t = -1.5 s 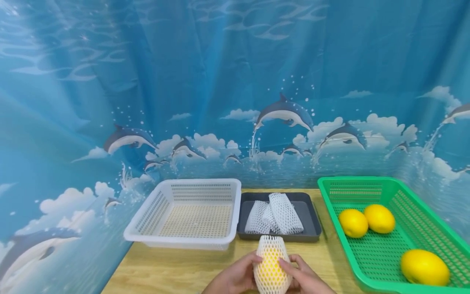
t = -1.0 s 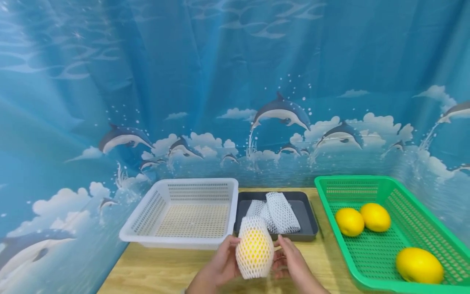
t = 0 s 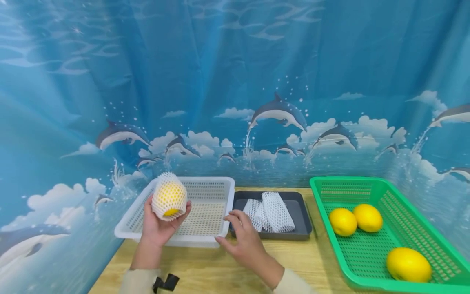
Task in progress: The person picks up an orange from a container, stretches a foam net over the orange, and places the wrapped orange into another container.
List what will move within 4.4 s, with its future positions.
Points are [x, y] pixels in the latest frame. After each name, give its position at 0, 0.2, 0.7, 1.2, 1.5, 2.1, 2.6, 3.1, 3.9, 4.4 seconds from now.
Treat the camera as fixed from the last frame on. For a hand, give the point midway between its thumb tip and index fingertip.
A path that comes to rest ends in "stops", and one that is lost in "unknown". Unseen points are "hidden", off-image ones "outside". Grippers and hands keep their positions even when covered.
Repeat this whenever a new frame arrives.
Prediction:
orange in white foam net: [170, 198] [162, 196] [160, 196] [159, 201] [164, 208] [165, 215] [164, 216] [164, 216] [163, 216] hidden
left hand: [162, 189] [154, 188] [152, 189] [154, 196] [160, 201] [162, 213] [160, 216] [161, 214] [161, 208] [174, 192]
right hand: [219, 229] [213, 231] [214, 234] [215, 237] [215, 237] [215, 237] [215, 237] [215, 237] [213, 235] [230, 236]

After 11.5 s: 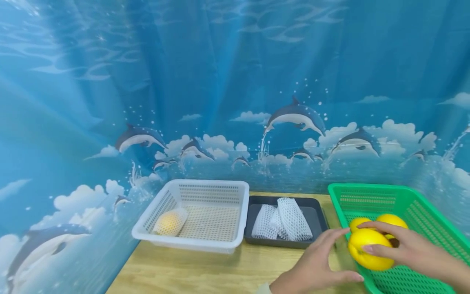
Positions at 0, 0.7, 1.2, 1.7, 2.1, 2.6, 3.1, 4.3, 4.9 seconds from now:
yellow orange: [372, 249] [325, 241] [309, 250] [298, 255] [293, 262] [292, 277] [289, 282] stops
left hand: [354, 251] [323, 242] [308, 247] [296, 252] [289, 252] [289, 271] [286, 279] stops
right hand: [363, 235] [323, 227] [312, 230] [301, 243] [295, 253] [294, 273] [292, 280] [294, 233] [295, 228]

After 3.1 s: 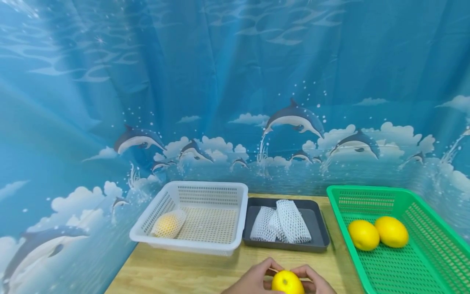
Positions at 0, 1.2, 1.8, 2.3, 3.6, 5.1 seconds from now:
white foam net: [292, 221] [292, 221] [291, 220] [291, 220] [287, 219] [282, 255]
left hand: [284, 282] [283, 284] [283, 285] [282, 284] [282, 272] [263, 234]
right hand: [290, 282] [292, 235] [293, 230] [296, 234] [300, 228] [297, 233]

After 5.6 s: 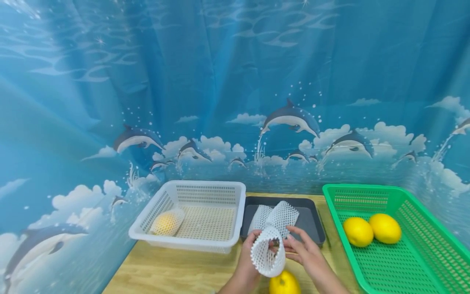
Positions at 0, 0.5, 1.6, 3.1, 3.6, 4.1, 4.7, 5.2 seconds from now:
yellow orange: [284, 286] [284, 286] [284, 286] [283, 287] [282, 284] [283, 278] [283, 274] [285, 273]
white foam net: [268, 252] [269, 257] [284, 266] [284, 274] [282, 276] [284, 270] [284, 261] [285, 260]
left hand: [266, 237] [267, 239] [269, 259] [269, 270] [272, 274] [272, 264] [274, 256] [275, 256]
right hand: [288, 231] [284, 239] [297, 264] unknown

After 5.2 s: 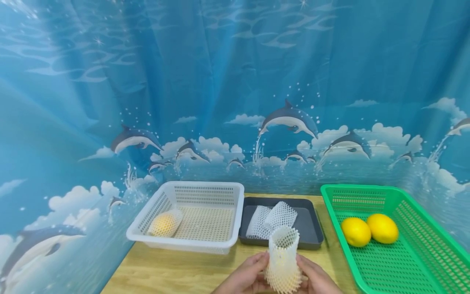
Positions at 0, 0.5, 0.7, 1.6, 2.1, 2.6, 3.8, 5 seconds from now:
yellow orange: [283, 274] [287, 272] [286, 270] [280, 267] [284, 267] [280, 263] [282, 262] [281, 267]
left hand: [273, 256] [272, 257] [272, 255] [269, 249] [270, 253] [267, 246] [268, 248] [274, 256]

